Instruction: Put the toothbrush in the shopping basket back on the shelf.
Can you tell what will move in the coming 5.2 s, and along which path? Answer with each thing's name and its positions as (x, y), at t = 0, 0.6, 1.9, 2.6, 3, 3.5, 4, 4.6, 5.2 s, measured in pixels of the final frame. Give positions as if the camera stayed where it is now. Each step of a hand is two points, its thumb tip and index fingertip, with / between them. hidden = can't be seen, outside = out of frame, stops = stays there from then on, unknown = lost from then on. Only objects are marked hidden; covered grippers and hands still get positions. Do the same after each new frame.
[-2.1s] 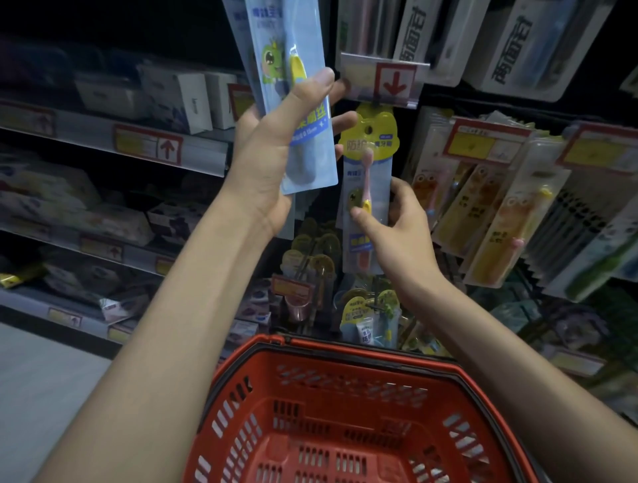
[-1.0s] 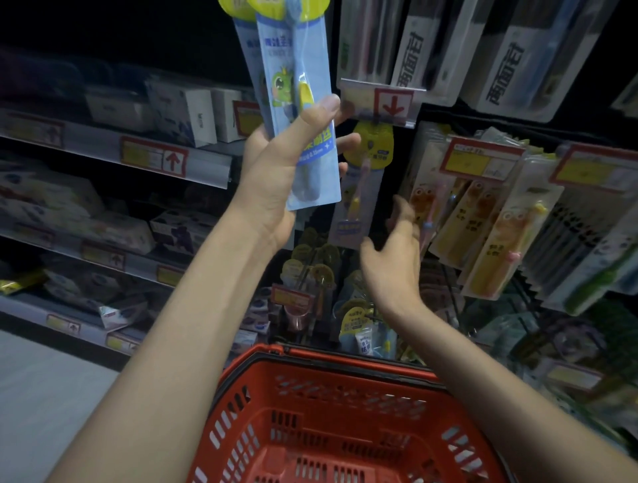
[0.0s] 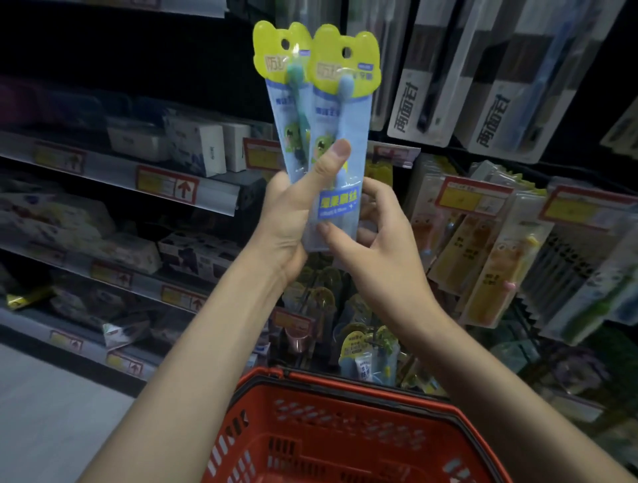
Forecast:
blue toothbrush in blue pack with yellow top: (339, 137) (408, 224) (394, 248) (390, 229) (387, 209) stops
green toothbrush in blue pack with yellow top: (291, 119) (308, 111) (322, 137) (322, 122) (327, 128) (330, 142) (369, 190) (407, 268) (376, 248)
red and yellow price tag holder: (391, 154) (384, 135) (384, 148) (384, 147) (387, 151) (387, 149) (407, 173) (373, 161) (383, 143)
left hand: (349, 157)/(349, 157) (343, 155)/(347, 142) (353, 168)/(360, 155) (354, 166)/(354, 144) (351, 166)/(360, 148) (336, 168)/(361, 161) (357, 192)/(380, 202) (336, 167)/(335, 137) (339, 162)/(347, 141)
right hand: (323, 224)/(340, 186) (384, 297)/(403, 259) (374, 292)/(389, 257) (361, 282)/(380, 258) (357, 314)/(353, 294) (349, 254)/(359, 218) (360, 248)/(359, 225) (402, 312)/(402, 287) (375, 289)/(380, 269)

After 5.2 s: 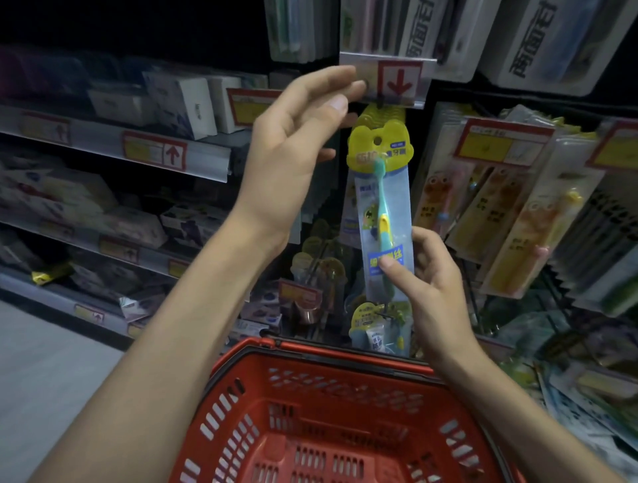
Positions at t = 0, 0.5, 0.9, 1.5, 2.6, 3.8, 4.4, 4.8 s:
green toothbrush in blue pack with yellow top: (383, 211) (380, 202) (365, 194) stops
red and yellow price tag holder: (389, 80) (389, 81) (379, 103) (378, 120) stops
left hand: (333, 106)/(344, 79) (344, 112)/(357, 84) (301, 137)/(322, 116) (254, 179)/(248, 155) (272, 189)/(264, 171) (336, 162)/(328, 132) (349, 147)/(343, 139) (347, 167)/(333, 153)
right hand: (382, 258)/(389, 236) (383, 242)/(385, 225) (375, 295)/(366, 259) (263, 174)/(323, 142) (281, 183)/(318, 151) (381, 152)/(403, 126) (393, 148)/(399, 144) (393, 162)/(409, 152)

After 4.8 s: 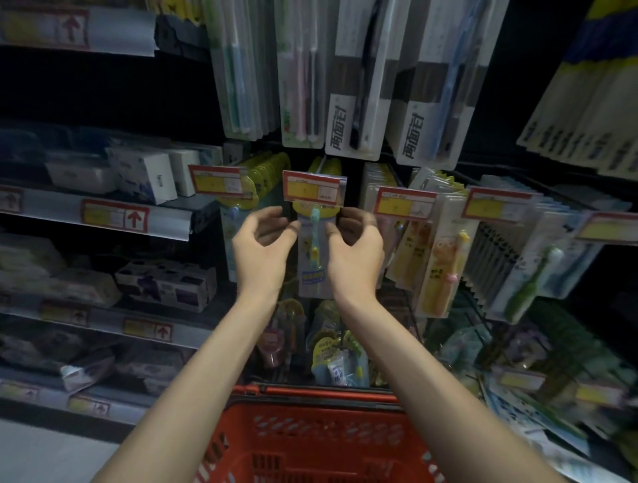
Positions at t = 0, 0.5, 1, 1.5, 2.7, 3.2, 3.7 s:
yellow-pink toothbrush in orange cartoon pack: (446, 259) (446, 259) (446, 259) (437, 262) (433, 266) (437, 282) (437, 272)
row of orange cartoon toothbrush packs: (412, 247) (412, 247) (412, 247) (421, 229) (419, 222) (424, 233) (428, 228)
left hand: (295, 222)/(283, 211) (361, 272)/(364, 255) (448, 260)/(417, 240) (400, 237)/(411, 228) (407, 216)/(396, 233) (414, 233)/(402, 245) (412, 223)/(419, 241)
right hand: (332, 217)/(343, 209) (417, 265)/(417, 250) (485, 265)/(476, 244) (472, 235)/(451, 227) (457, 225)/(441, 231) (441, 234)/(443, 239) (458, 220)/(438, 226)

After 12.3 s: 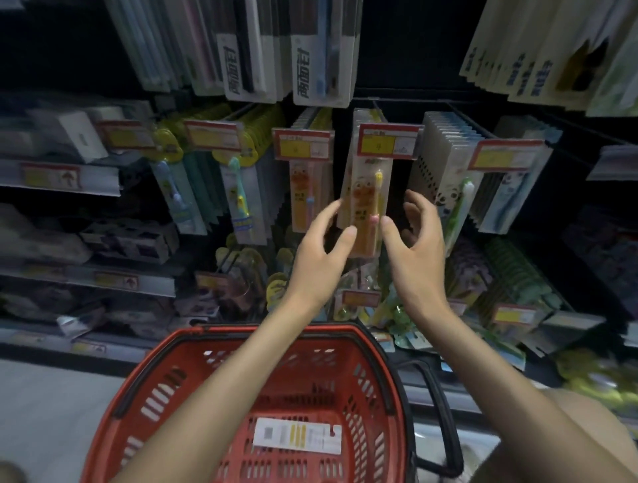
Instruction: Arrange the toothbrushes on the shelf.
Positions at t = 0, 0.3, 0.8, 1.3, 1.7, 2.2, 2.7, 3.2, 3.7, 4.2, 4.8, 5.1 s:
yellow-pink toothbrush in orange cartoon pack: (297, 435) (297, 435) (276, 434) (280, 429) (272, 421) (317, 304) (358, 224) (367, 208) (371, 203) stops
row of orange cartoon toothbrush packs: (365, 189) (365, 189) (365, 189) (365, 189) (365, 189) (365, 189) (365, 189) hidden hidden hidden (354, 181) (353, 182)
left hand: (354, 225)/(342, 198) (316, 310)/(312, 273) (236, 405)/(245, 368) (240, 389)/(248, 356) (271, 385)/(278, 351) (313, 304)/(318, 300) (356, 210)/(357, 208) (361, 195)/(361, 189) (357, 208)/(353, 204) (342, 191)/(340, 180) (327, 176)/(345, 179) (329, 178)/(356, 183)
right hand: (388, 223)/(408, 195) (337, 307)/(346, 271) (302, 444)/(302, 423) (313, 435)/(312, 436) (313, 405)/(310, 402) (322, 279)/(331, 283) (368, 206)/(363, 203) (373, 194)/(377, 186) (377, 210)/(387, 200) (402, 194)/(400, 180) (401, 183)/(375, 184) (403, 184)/(374, 188)

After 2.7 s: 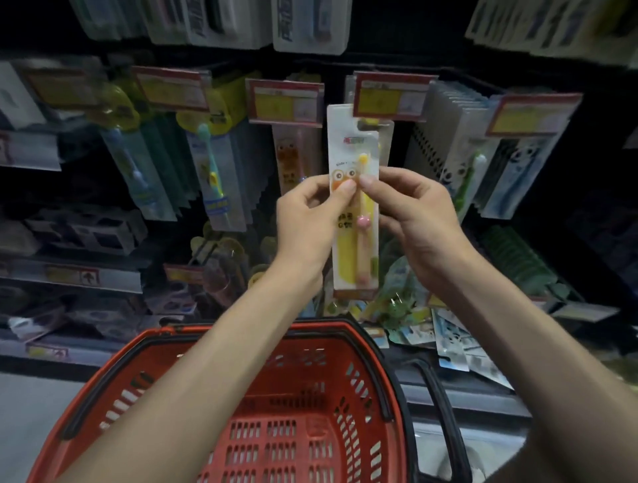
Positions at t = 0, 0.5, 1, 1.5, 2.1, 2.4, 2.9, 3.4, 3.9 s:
yellow-pink toothbrush in orange cartoon pack: (354, 202) (364, 184) (368, 180) (366, 179) (366, 180) (366, 181) (393, 344) stops
row of orange cartoon toothbrush packs: (383, 144) hidden hidden hidden (348, 155) (346, 157) (362, 169) (362, 175) (363, 175)
left hand: (350, 187)/(352, 184) (356, 169)/(355, 162) (351, 186)/(346, 181) (333, 165)/(331, 154) (315, 148)/(337, 155) (318, 151)/(348, 159) (326, 156)/(356, 168) (322, 155)/(333, 157) (328, 136)/(334, 148)
right hand: (365, 180)/(359, 178) (371, 166)/(375, 159) (375, 187)/(387, 176) (404, 169)/(400, 155) (401, 158)/(371, 161) (404, 159)/(369, 166) (398, 161)/(363, 168) (398, 159)/(367, 164) (393, 147)/(363, 156)

